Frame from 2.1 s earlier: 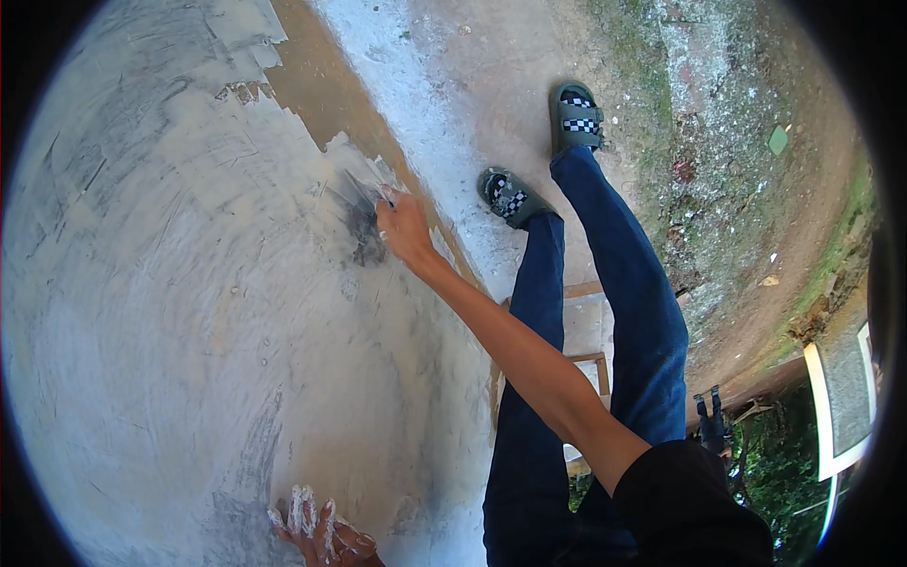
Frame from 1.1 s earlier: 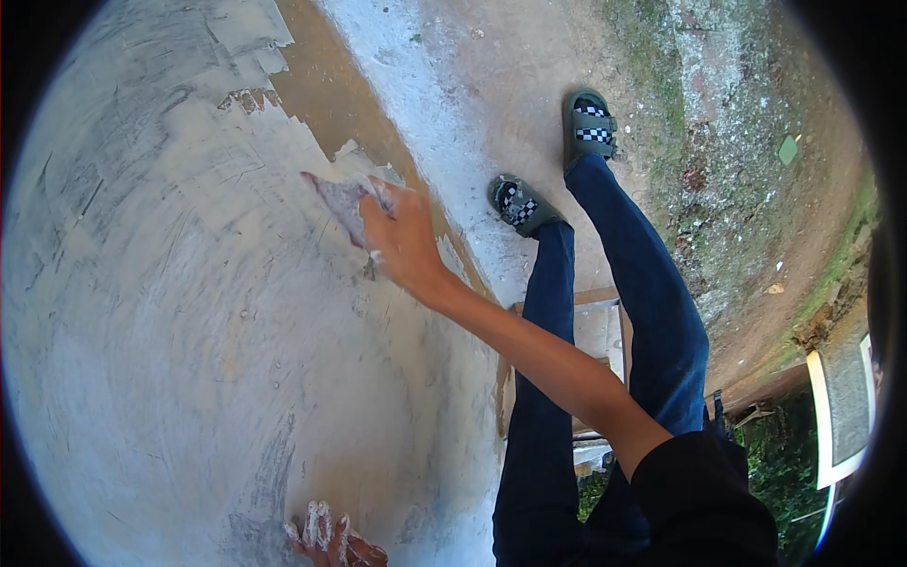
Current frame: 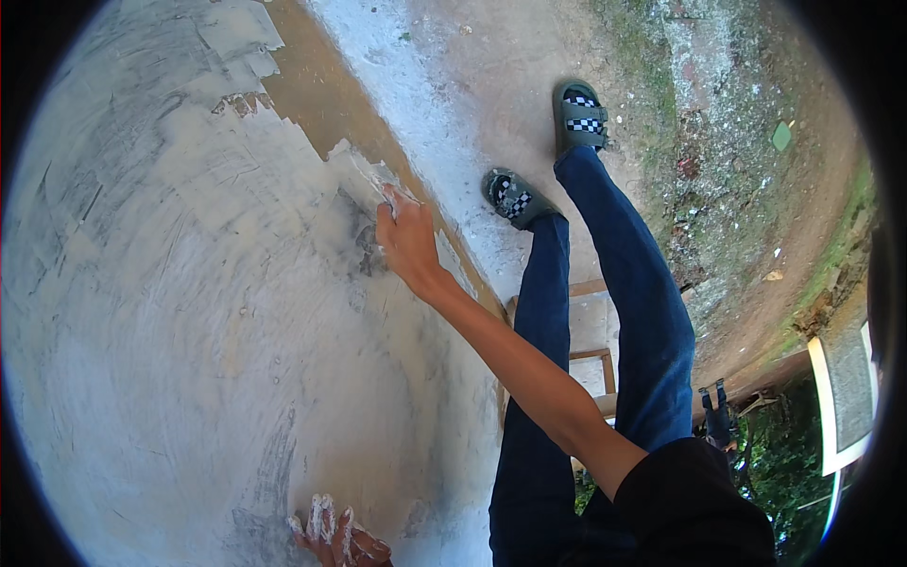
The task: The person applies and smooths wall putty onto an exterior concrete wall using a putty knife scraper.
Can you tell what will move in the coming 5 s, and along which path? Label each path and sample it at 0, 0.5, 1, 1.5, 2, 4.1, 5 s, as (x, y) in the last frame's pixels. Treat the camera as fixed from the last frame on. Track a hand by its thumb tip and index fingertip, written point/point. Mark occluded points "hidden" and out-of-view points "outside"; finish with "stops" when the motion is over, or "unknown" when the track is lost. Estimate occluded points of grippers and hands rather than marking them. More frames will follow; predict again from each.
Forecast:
putty knife scraper: (377, 186) (393, 182) (343, 322) (378, 275) (412, 193) (399, 284) (372, 220)
right hand: (382, 218)/(383, 208) (401, 208)/(397, 197) (387, 319)/(370, 299) (401, 297)/(393, 288) (415, 212)/(414, 208) (425, 283)/(418, 276) (378, 242)/(385, 247)

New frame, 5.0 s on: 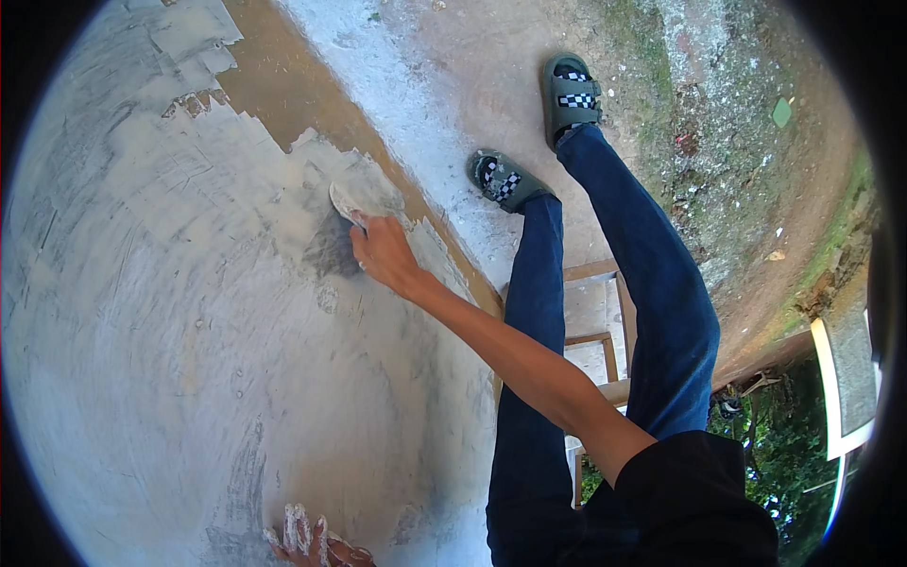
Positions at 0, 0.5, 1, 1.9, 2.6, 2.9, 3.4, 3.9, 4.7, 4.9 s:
putty knife scraper: (347, 207) (356, 142) (368, 111) (345, 193) (340, 330) (419, 210) (431, 201) (408, 275) (376, 336) (410, 280)
right hand: (354, 230)/(363, 235) (367, 144)/(366, 144) (376, 116)/(373, 118) (363, 210)/(359, 195) (371, 331)/(366, 323) (423, 227)/(422, 216) (437, 222)/(435, 213) (411, 319)/(405, 303) (394, 354)/(387, 335) (428, 293)/(422, 280)

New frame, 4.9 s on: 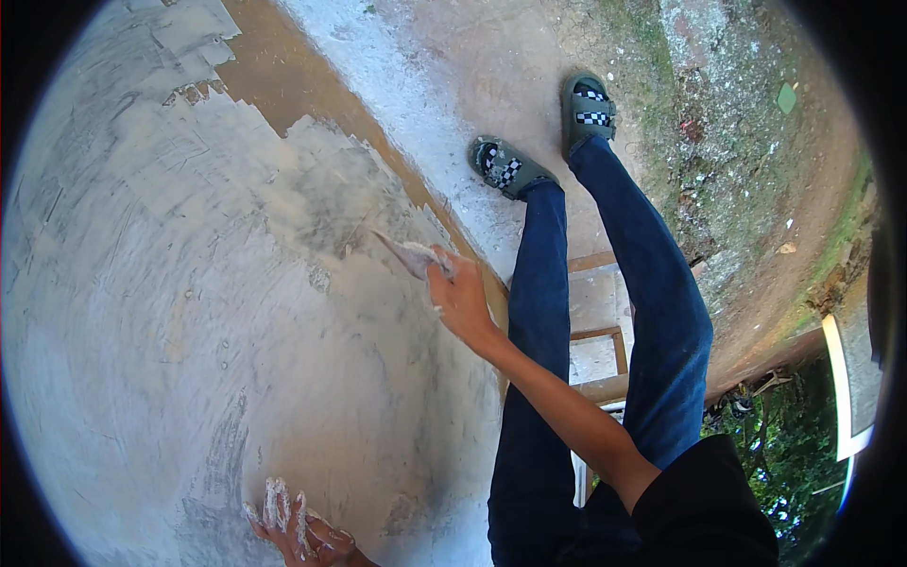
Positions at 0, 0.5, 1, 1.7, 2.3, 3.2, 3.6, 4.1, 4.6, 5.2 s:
putty knife scraper: (414, 257) (376, 294) (391, 235) (361, 196) (391, 180) (320, 233) (369, 124) (414, 154) (367, 288) (364, 249)
left hand: (309, 520)/(297, 495) (306, 517)/(295, 492) (310, 508)/(303, 485) (313, 506)/(306, 484) (316, 510)/(306, 484) (308, 514)/(307, 490) (315, 503)/(314, 482) (313, 512)/(310, 488) stops
right hand: (431, 269)/(426, 258) (396, 310)/(393, 296) (406, 253)/(405, 243) (372, 218)/(376, 219) (398, 200)/(402, 205) (348, 234)/(348, 236) (372, 140)/(382, 146) (421, 176)/(418, 166) (404, 288)/(393, 273) (395, 262)/(386, 252)

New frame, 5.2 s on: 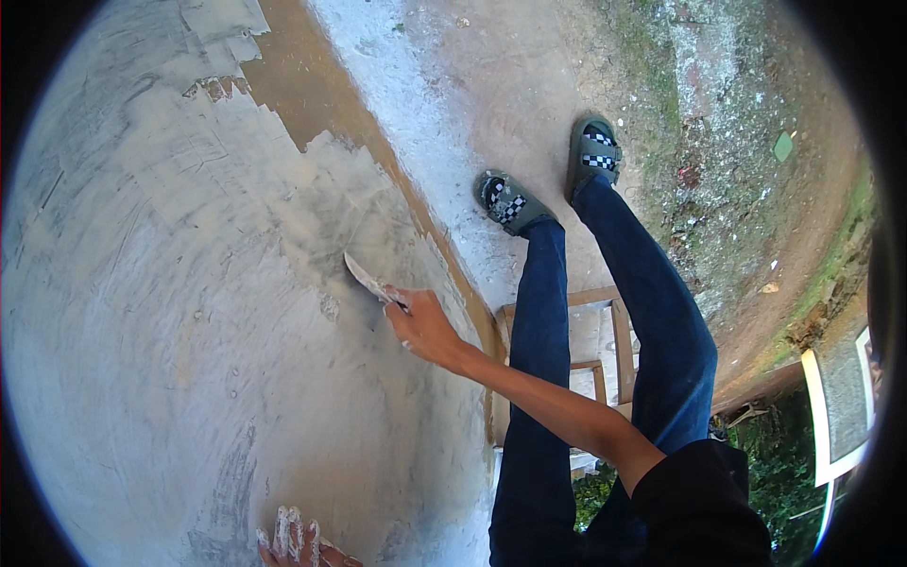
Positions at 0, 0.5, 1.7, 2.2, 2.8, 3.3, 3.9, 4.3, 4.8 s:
putty knife scraper: (367, 279) (382, 200) (402, 165) (373, 178) (297, 217) (252, 194) (297, 228) (358, 228) (314, 200)
left hand: (312, 541)/(311, 520) (324, 544)/(306, 519) (319, 534)/(315, 511) (323, 540)/(315, 516) (322, 538)/(319, 515) (327, 531)/(324, 511) (335, 534)/(336, 515) stops
right hand: (398, 296)/(388, 285) (389, 228)/(392, 219) (408, 172)/(411, 181) (393, 184)/(390, 176) (335, 221)/(325, 211) (270, 210)/(280, 205) (313, 256)/(317, 230) (376, 263)/(373, 259) (321, 225)/(322, 217)

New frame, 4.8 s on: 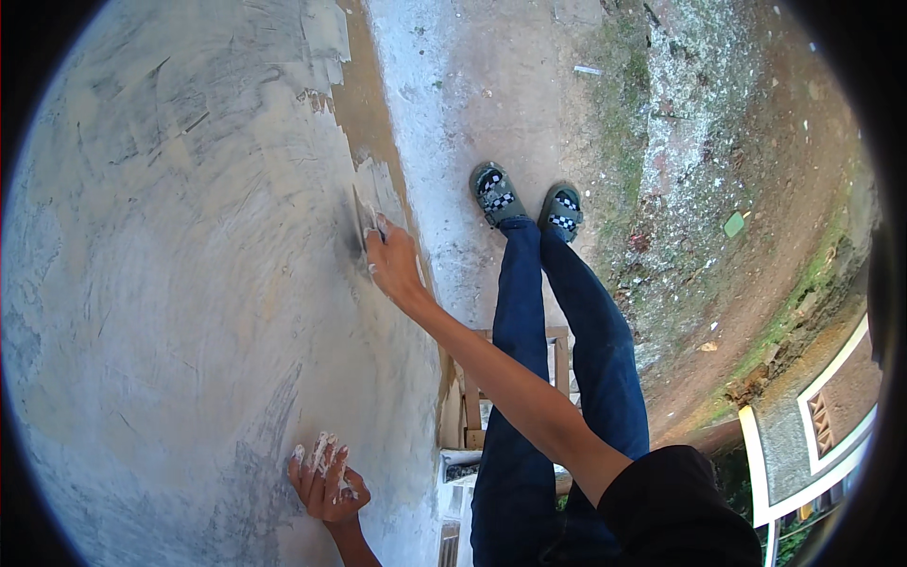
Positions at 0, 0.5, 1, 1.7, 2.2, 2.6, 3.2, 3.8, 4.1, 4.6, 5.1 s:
putty knife scraper: (367, 217) (382, 232) (390, 187) (406, 163) (387, 175) (336, 259) (393, 217) (421, 199) (361, 214) (429, 222) (353, 357)
left hand: (339, 467)/(343, 449) (336, 469)/(341, 452) (338, 468)/(344, 451) (339, 472)/(339, 455) (331, 480)/(328, 464) (331, 479)/(326, 464) (326, 471)/(328, 455) (335, 477)/(326, 458) (335, 478)/(322, 459) (333, 474)/(327, 453) (333, 491)/(318, 476)
right hand: (371, 236)/(368, 230) (384, 262)/(384, 249) (388, 208)/(387, 207) (411, 162)/(407, 166) (403, 184)/(396, 185) (341, 285)/(339, 273) (403, 228)/(400, 227) (427, 207)/(419, 203) (364, 239)/(362, 236) (432, 228)/(428, 221) (377, 371)/(372, 353)

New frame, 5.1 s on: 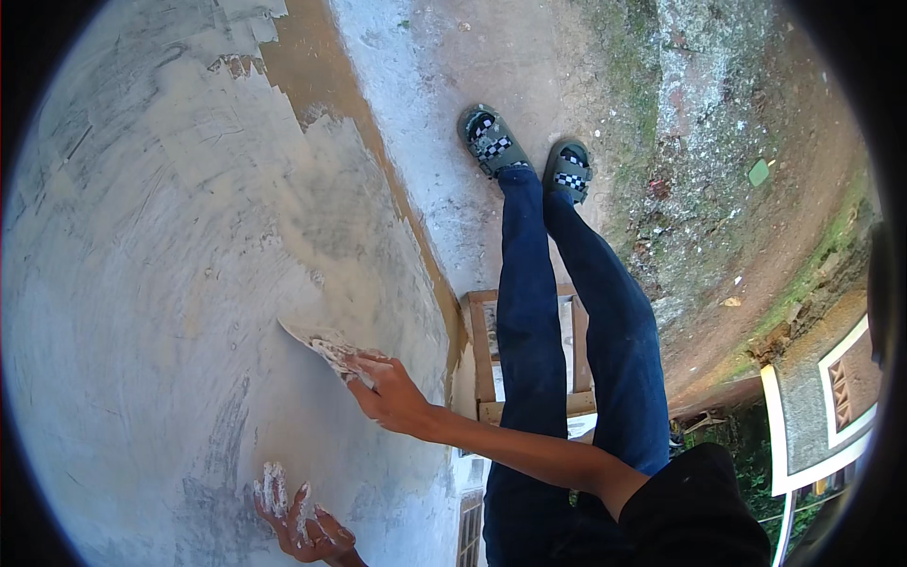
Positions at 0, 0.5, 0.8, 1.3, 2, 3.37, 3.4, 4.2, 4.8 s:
putty knife scraper: (325, 349) (368, 285) (360, 335) (320, 296) (264, 187) (212, 56) (238, 32) (68, 177) (78, 208)
left hand: (311, 508)/(296, 490) (329, 516)/(318, 501) (327, 525)/(312, 506) (295, 516)/(286, 493) (265, 487)/(262, 462) (272, 478)/(271, 458) (273, 477)/(272, 456) (272, 463)/(266, 442) (271, 458)/(265, 438)
right hand: (354, 364)/(348, 342) (379, 308)/(378, 297) (388, 350)/(380, 334) (353, 289)/(341, 279) (295, 173)/(297, 171) (237, 43)/(241, 65) (245, 41)/(248, 61) (71, 217)/(90, 187) (89, 264)/(109, 230)

